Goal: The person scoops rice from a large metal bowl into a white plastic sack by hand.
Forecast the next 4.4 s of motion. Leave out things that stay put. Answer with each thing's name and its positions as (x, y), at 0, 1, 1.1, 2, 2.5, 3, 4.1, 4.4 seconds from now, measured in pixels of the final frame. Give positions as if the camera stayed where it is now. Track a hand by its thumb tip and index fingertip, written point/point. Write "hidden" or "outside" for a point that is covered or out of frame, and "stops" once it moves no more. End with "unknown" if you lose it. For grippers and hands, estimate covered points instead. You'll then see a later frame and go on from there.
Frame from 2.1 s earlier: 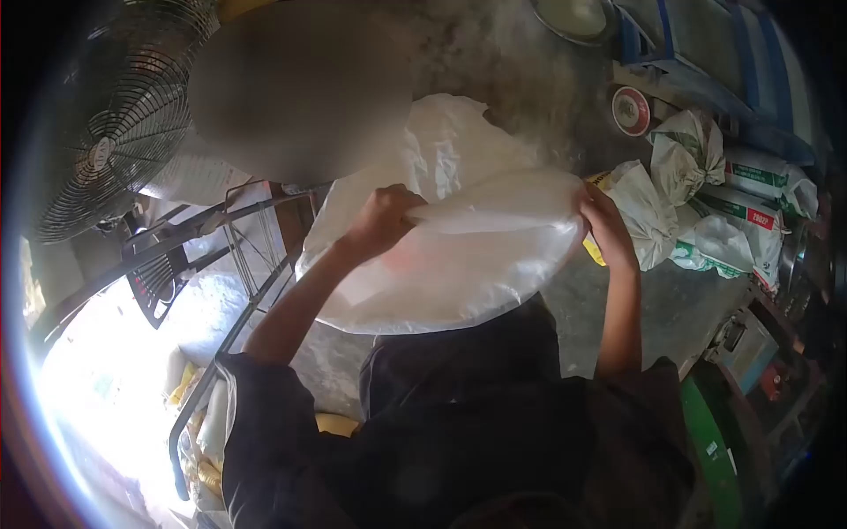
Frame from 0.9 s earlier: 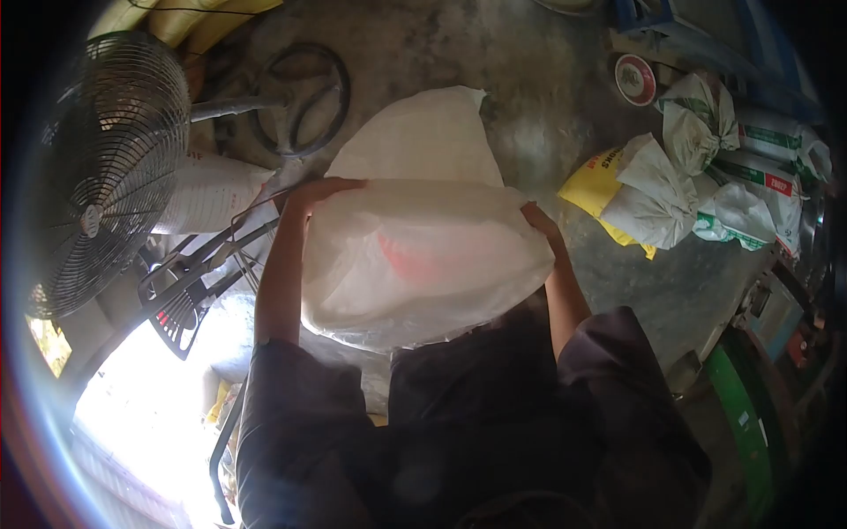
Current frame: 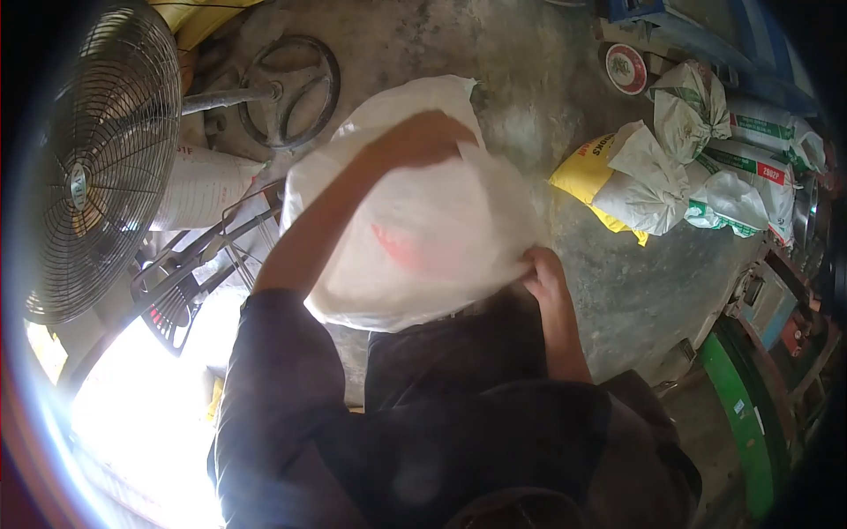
white plastic sack: (413, 218) (370, 165) (360, 160) (348, 164) (371, 161) (371, 158) (401, 182) (409, 183)
left hand: (457, 152)/(473, 150) (378, 240)/(381, 230) (365, 224)/(365, 220) (316, 222)/(278, 247) (292, 206)/(311, 193) (285, 210)/(280, 200) (333, 238)/(347, 214) (349, 243)/(347, 228)
right hand: (521, 248)/(512, 238) (482, 190)/(477, 162) (482, 188)/(473, 171) (471, 144)/(433, 120) (492, 146)/(446, 134) (512, 156)/(503, 157) (399, 122)/(402, 126) (411, 118)/(426, 129)

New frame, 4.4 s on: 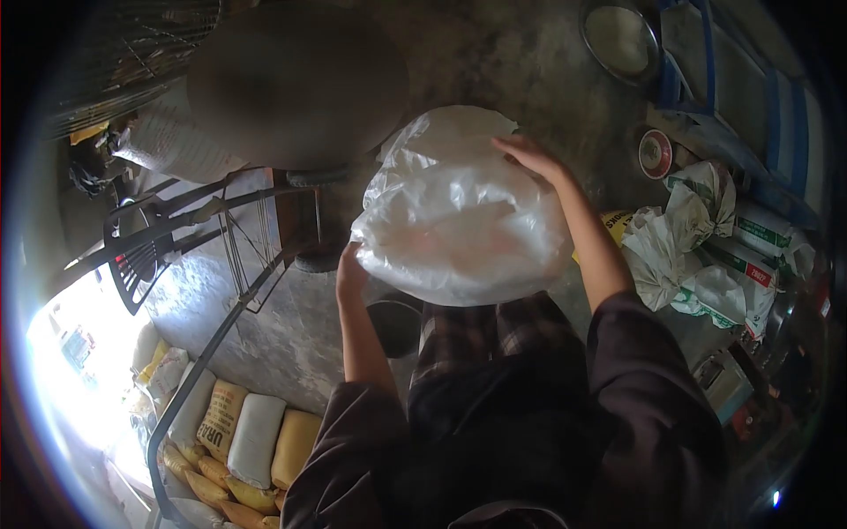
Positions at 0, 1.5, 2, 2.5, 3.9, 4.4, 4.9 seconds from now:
white plastic sack: (461, 208) (493, 212) (478, 190) (463, 184) (475, 175) (471, 173) (490, 153)
left hand: (373, 251)/(372, 233) (513, 158)/(514, 159) (481, 241)/(486, 240) (404, 234)/(349, 234) (400, 169)/(392, 150) (403, 147)/(411, 155) (451, 176)/(448, 171)
right hand: (492, 146)/(495, 160) (564, 262)/(563, 262) (538, 222)/(526, 217) (542, 200)/(521, 187) (543, 173)/(559, 170) (543, 171)/(533, 165) (547, 144)/(575, 121)

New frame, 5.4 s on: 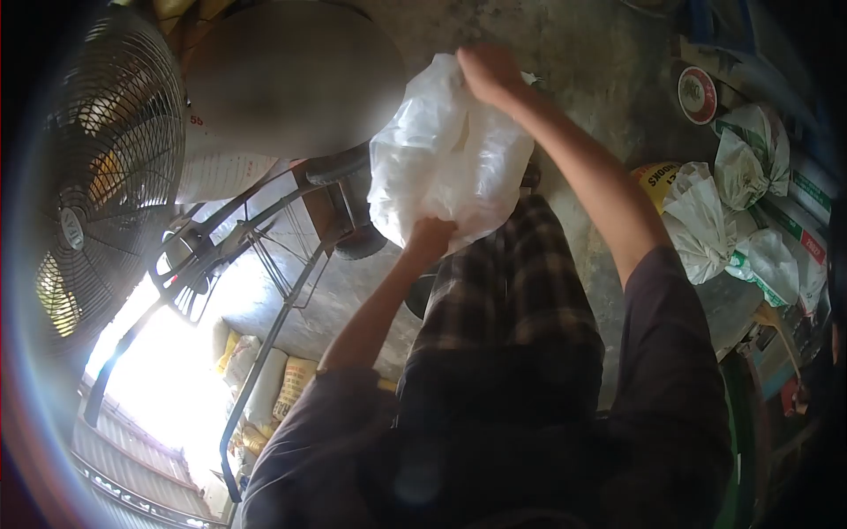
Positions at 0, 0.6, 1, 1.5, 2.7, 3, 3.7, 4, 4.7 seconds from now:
white plastic sack: (447, 152) (436, 129) (440, 138) (442, 154) (436, 161) (432, 196) (451, 228) (461, 242) (450, 296)
left hand: (447, 238)/(446, 232) (431, 149)/(432, 147) (421, 160)/(406, 143) (438, 214)/(433, 189) (452, 174)/(434, 159) (466, 239)/(447, 208) (481, 260)/(462, 244) (492, 237)/(482, 226) (488, 299)/(492, 297)
right hand: (471, 73)/(469, 69) (448, 157)/(449, 153) (498, 165)/(500, 143) (434, 121)/(448, 92) (461, 166)/(469, 157) (454, 152)/(453, 101) (456, 252)/(453, 245) (466, 260)/(466, 254) (469, 295)/(454, 292)

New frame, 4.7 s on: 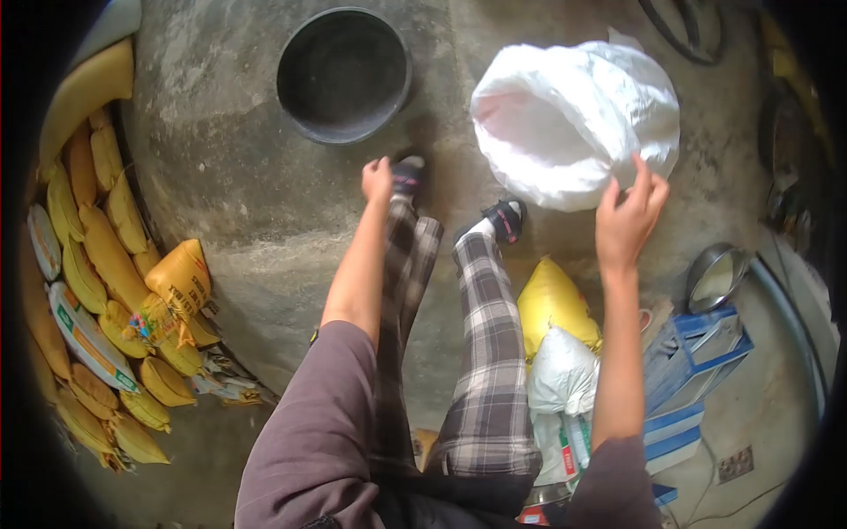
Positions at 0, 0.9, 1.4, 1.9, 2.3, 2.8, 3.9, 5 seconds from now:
white plastic sack: (576, 123) (590, 109) stops
black plastic basin: (344, 75) (343, 105) (458, 306) (772, 301) (779, 260) (794, 273) (761, 270) (737, 302)
large metal bowl of rice: (716, 278) (716, 278) (716, 278) (716, 278) (716, 278) (716, 278) (715, 283) (700, 268)
left hand: (382, 159)/(378, 162) (315, 155)/(299, 140) (304, 319)/(312, 218) (753, 330)/(756, 314) (764, 267)/(773, 244) (781, 283)/(793, 262) (770, 260)/(770, 254) (745, 288)/(742, 283)
right hand: (618, 180)/(637, 155) (442, 328)/(451, 320) (484, 447)/(475, 438) (563, 421)/(556, 413) (681, 442)/(674, 438) (688, 393)/(683, 390) (704, 292)/(697, 279) (681, 281)/(680, 278)

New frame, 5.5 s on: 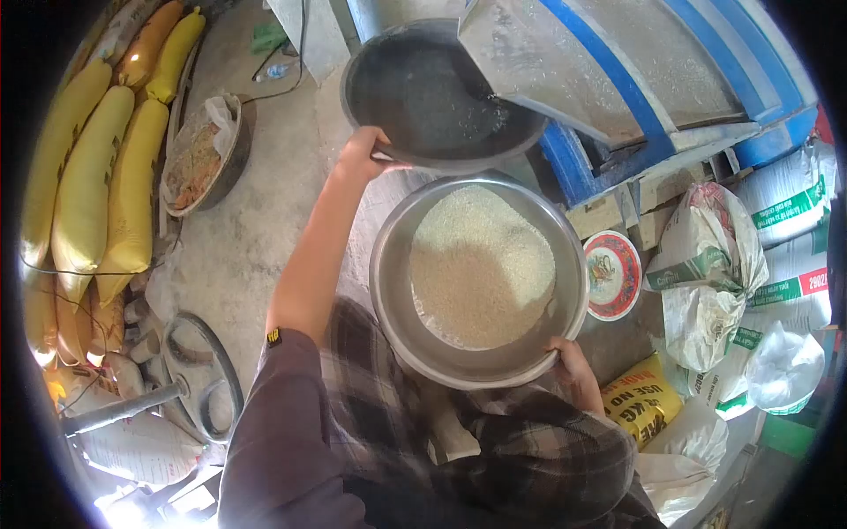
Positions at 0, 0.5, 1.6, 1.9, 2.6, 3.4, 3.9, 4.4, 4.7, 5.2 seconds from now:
black plastic basin: (441, 97) (440, 119) stops
large metal bowl of rice: (478, 279) (490, 293) (487, 295) (482, 319) hidden hidden hidden outside outside outside
left hand: (385, 137)/(388, 134) (390, 169)/(392, 166) (406, 256)/(420, 236) (378, 294)/(392, 268) unknown
right hand: (549, 339)/(546, 340) (565, 356)/(563, 357) (593, 307)/(592, 321) (606, 327)/(603, 344) unknown

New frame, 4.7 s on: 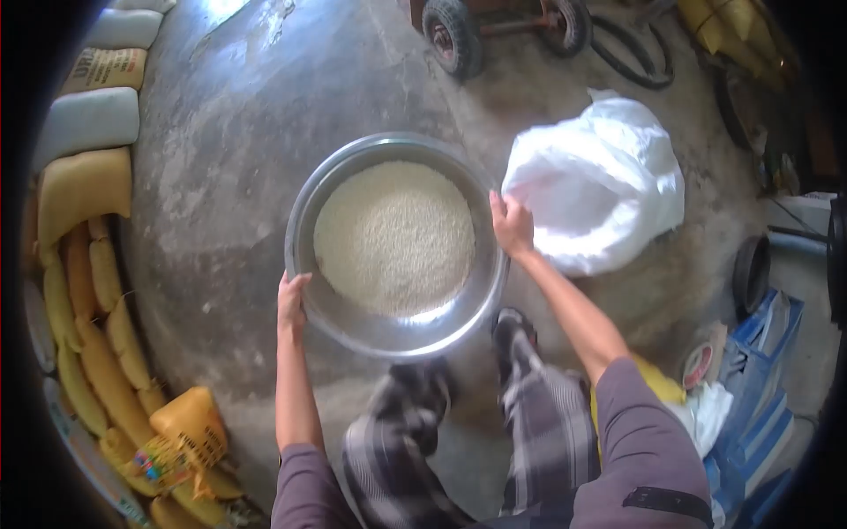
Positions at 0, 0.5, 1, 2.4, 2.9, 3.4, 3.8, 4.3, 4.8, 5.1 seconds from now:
large metal bowl of rice: (397, 245) (414, 221) (419, 227) stops
left hand: (308, 279)/(306, 261) (344, 252)/(342, 239) (356, 269)/(349, 256) (404, 212)/(418, 203) (415, 212)/(433, 199) (596, 189)/(591, 179) (406, 199)/(404, 188) (416, 222)/(422, 210) (399, 223)/(414, 208) (400, 221)/(414, 208)
right hand: (490, 196)/(499, 214) (489, 179)/(495, 190) (485, 178)/(497, 183) (446, 198)/(429, 199) (468, 198)/(446, 200) (606, 207)/(600, 198) (467, 187)/(461, 179) (435, 204)/(431, 207) (445, 210)/(435, 214) (447, 206)/(433, 211)

